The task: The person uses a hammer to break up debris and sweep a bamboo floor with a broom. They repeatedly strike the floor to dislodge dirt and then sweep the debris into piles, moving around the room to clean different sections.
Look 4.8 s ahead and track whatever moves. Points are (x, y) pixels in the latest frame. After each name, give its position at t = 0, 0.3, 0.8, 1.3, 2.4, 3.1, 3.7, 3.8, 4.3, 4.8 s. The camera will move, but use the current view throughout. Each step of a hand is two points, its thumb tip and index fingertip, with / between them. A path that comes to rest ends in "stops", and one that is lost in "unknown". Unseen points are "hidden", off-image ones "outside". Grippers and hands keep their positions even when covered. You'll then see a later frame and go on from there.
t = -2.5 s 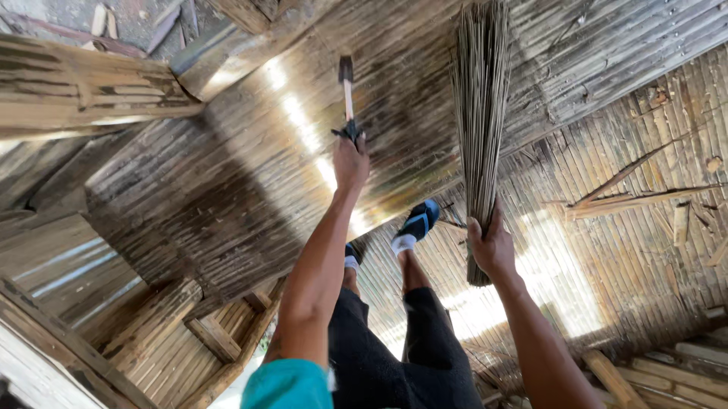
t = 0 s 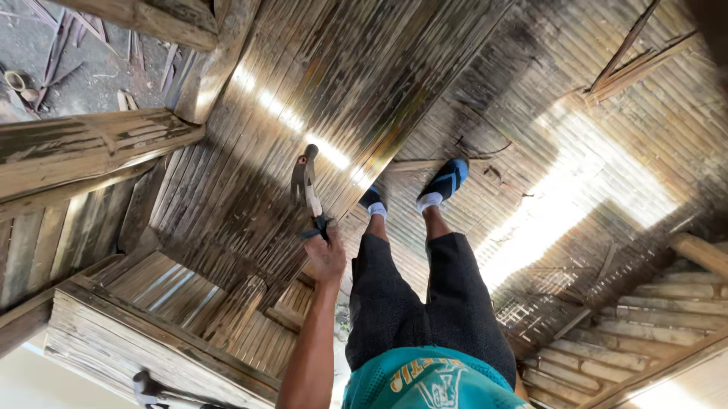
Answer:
claw hammer: (312, 195) (314, 158) (267, 132) (336, 60) (323, 134) (323, 97) (368, 31) outside outside outside
stick broom: hidden (391, 145) (426, 72) outside (437, 10) outside outside outside outside outside
left hand: (333, 221)/(336, 231) (341, 189)/(344, 194) (332, 151)/(323, 136) (367, 47)/(363, 34) (338, 148)/(332, 158) (350, 113)/(348, 125) (394, 53)/(392, 67) (386, 18)/(382, 33) outside outside

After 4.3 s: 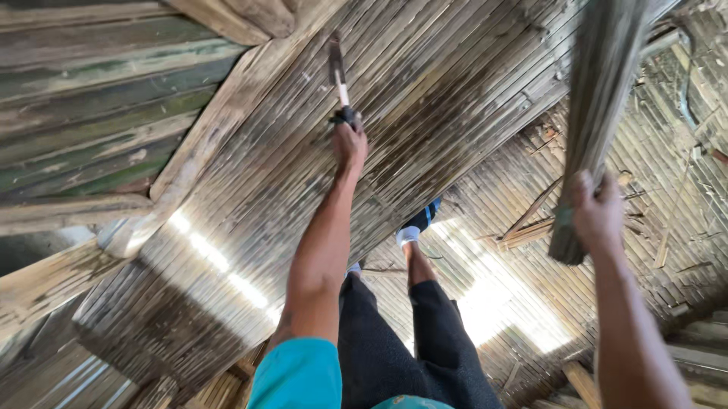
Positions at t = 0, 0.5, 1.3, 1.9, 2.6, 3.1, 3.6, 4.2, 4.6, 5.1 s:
claw hammer: (341, 86) (318, 50) (287, 196) (242, 191) (299, 210) (363, 183) (354, 210) (379, 211) (355, 226) (367, 215)
stick broom: (594, 119) (530, 138) (569, 44) (461, 228) (665, 308) (547, 271) (486, 257) (478, 257) (474, 262) (463, 261)
left hand: (356, 100)/(352, 102) (350, 96)/(338, 93) (293, 225)/(286, 227) (264, 229)/(265, 229) (312, 250)/(313, 241) (373, 232)/(368, 232) (377, 239)/(371, 230) (382, 240)/(375, 231) (371, 254)/(366, 245) (371, 243)/(364, 242)
right hand: (581, 176)/(592, 174) (524, 212)/(530, 204) (573, 87)/(578, 65) (521, 285)/(533, 288) (600, 281)/(610, 289) (543, 316)/(566, 303) (484, 303)/(500, 284) (474, 305)/(490, 288) (470, 313)/(485, 294) (452, 322)/(472, 308)

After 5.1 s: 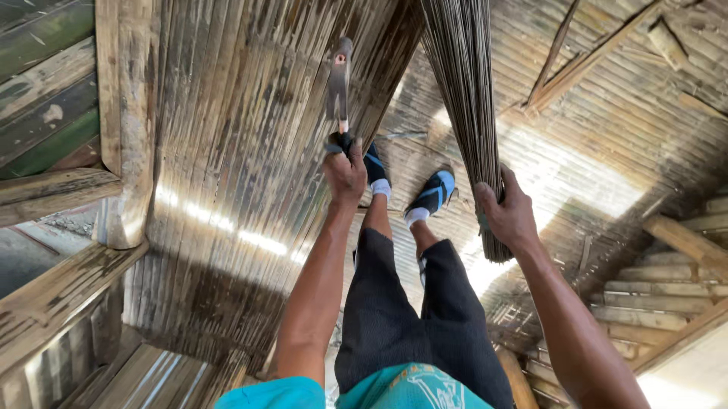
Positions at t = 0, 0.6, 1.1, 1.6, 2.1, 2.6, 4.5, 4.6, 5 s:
claw hammer: (341, 108) (227, 125) (279, 71) outside outside outside outside outside outside
stick broom: (471, 119) outside outside outside outside hidden outside outside outside
left hand: (356, 138)/(352, 143) (254, 160)/(257, 162) (300, 107)/(301, 117) (394, 23)/(391, 43) outside outside (305, 3)/(308, 23) (343, 5)/(346, 24) outside
right hand: (478, 190)/(500, 171) outside outside outside outside outside outside outside outside

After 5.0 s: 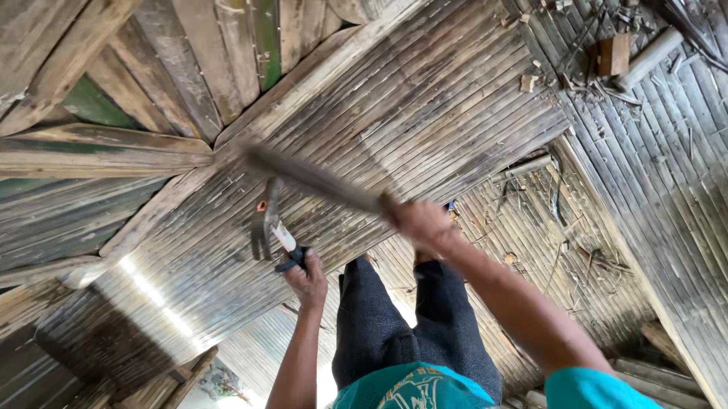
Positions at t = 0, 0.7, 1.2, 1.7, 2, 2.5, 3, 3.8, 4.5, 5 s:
claw hammer: (280, 231) (343, 190) (420, 134) (419, 127) (412, 136) (348, 118) (368, 161) (402, 185) (406, 126) (404, 117)
stick broom: (336, 189) (523, 129) (589, 173) (538, 219) (539, 222) (525, 213) (473, 263) (544, 123) (500, 63) (490, 118)
left hand: (311, 251)/(312, 254) (358, 217)/(348, 212) (425, 152)/(416, 148) (417, 155)/(411, 152) (421, 156)/(414, 158) (363, 152)/(355, 149) (377, 190)/(368, 189) (424, 216)/(414, 220) (422, 160)/(414, 165) (419, 151)/(412, 157)
right hand: (405, 208)/(414, 195) (568, 191)/(574, 202) (585, 230)/(590, 224) (548, 290)/(568, 281) (540, 297)/(560, 287) (569, 268)/(585, 273) (527, 303)/(529, 269) (607, 157)/(607, 163) (553, 117)/(559, 143) (542, 133)/(547, 120)

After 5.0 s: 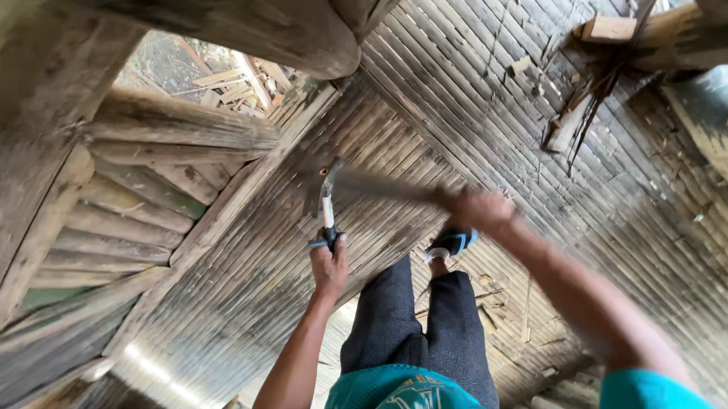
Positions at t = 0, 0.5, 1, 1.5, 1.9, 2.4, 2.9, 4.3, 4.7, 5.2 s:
claw hammer: (326, 207) (326, 220) (361, 191) (299, 176) (335, 199) (408, 185) (473, 187) (547, 243) (514, 222) (382, 182)
stick broom: (404, 193) (544, 117) (574, 279) (394, 95) (532, 214) (550, 195) (662, 292) (616, 368) (547, 293) (559, 250)
left hand: (344, 236)/(342, 239) (340, 247)/(336, 253) (366, 222)/(357, 229) (328, 222)/(325, 221) (344, 236)/(337, 237) (402, 219)/(389, 220) (462, 222)/(448, 214) (540, 251)/(534, 239) (500, 250)/(486, 240) (381, 225)/(367, 218)
right hand: (447, 205)/(457, 185) (552, 190)/(573, 183) (518, 262)/(534, 277) (345, 149)/(391, 138) (464, 273)/(489, 260) (513, 218)/(546, 206) (601, 268)/(615, 276) (552, 381)/(570, 376) (483, 285)/(489, 283) (512, 285)/(544, 273)

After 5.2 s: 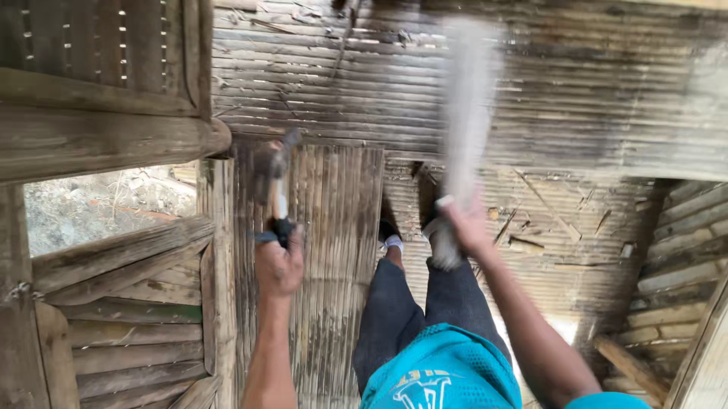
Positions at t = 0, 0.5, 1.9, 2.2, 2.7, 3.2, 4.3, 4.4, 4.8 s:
claw hammer: (278, 195) (305, 216) (299, 254) (296, 253) (310, 256) (287, 169) (320, 152) (282, 164) (203, 234)
stick broom: (462, 145) (320, 150) (280, 108) (332, 112) (301, 100) (357, 147) (462, 208) (389, 205) (379, 177)
left hand: (298, 225)/(293, 229) (320, 244)/(321, 253) (312, 279)/(312, 281) (309, 278)/(307, 282) (322, 281)/(323, 289) (302, 197)/(301, 203) (336, 179)/(330, 179) (302, 189)/(297, 192) (231, 253)/(230, 255)
right hand: (451, 198)/(470, 171) (334, 199)/(350, 161) (293, 154)/(299, 113) (327, 172)/(349, 129) (311, 153)/(320, 112) (351, 196)/(377, 150) (406, 244)/(437, 227) (349, 252)/(382, 231) (331, 223)/(365, 199)

